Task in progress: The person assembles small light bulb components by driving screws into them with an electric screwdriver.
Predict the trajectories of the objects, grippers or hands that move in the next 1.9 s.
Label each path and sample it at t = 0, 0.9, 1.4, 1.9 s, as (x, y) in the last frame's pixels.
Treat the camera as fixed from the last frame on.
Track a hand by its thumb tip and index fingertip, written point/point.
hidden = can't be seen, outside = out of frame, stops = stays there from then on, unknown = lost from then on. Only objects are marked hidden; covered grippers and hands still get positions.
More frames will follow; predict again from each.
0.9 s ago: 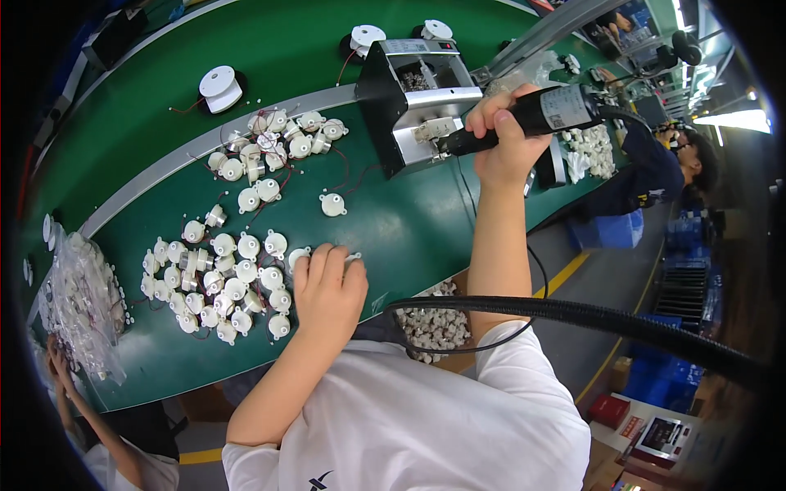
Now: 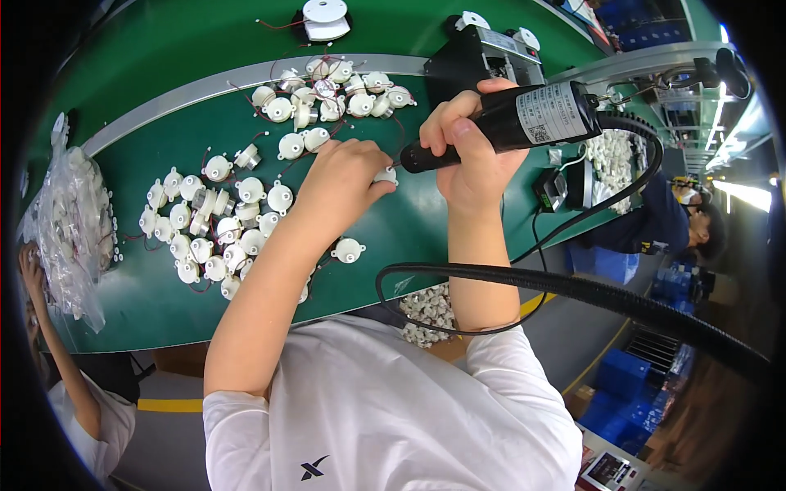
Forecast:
black electric screwdriver: (510, 124) (495, 130) (488, 135) (482, 130)
right hand: (452, 124)/(480, 84) (430, 132)/(462, 91) (557, 178)/(442, 78) (487, 181)/(441, 108)

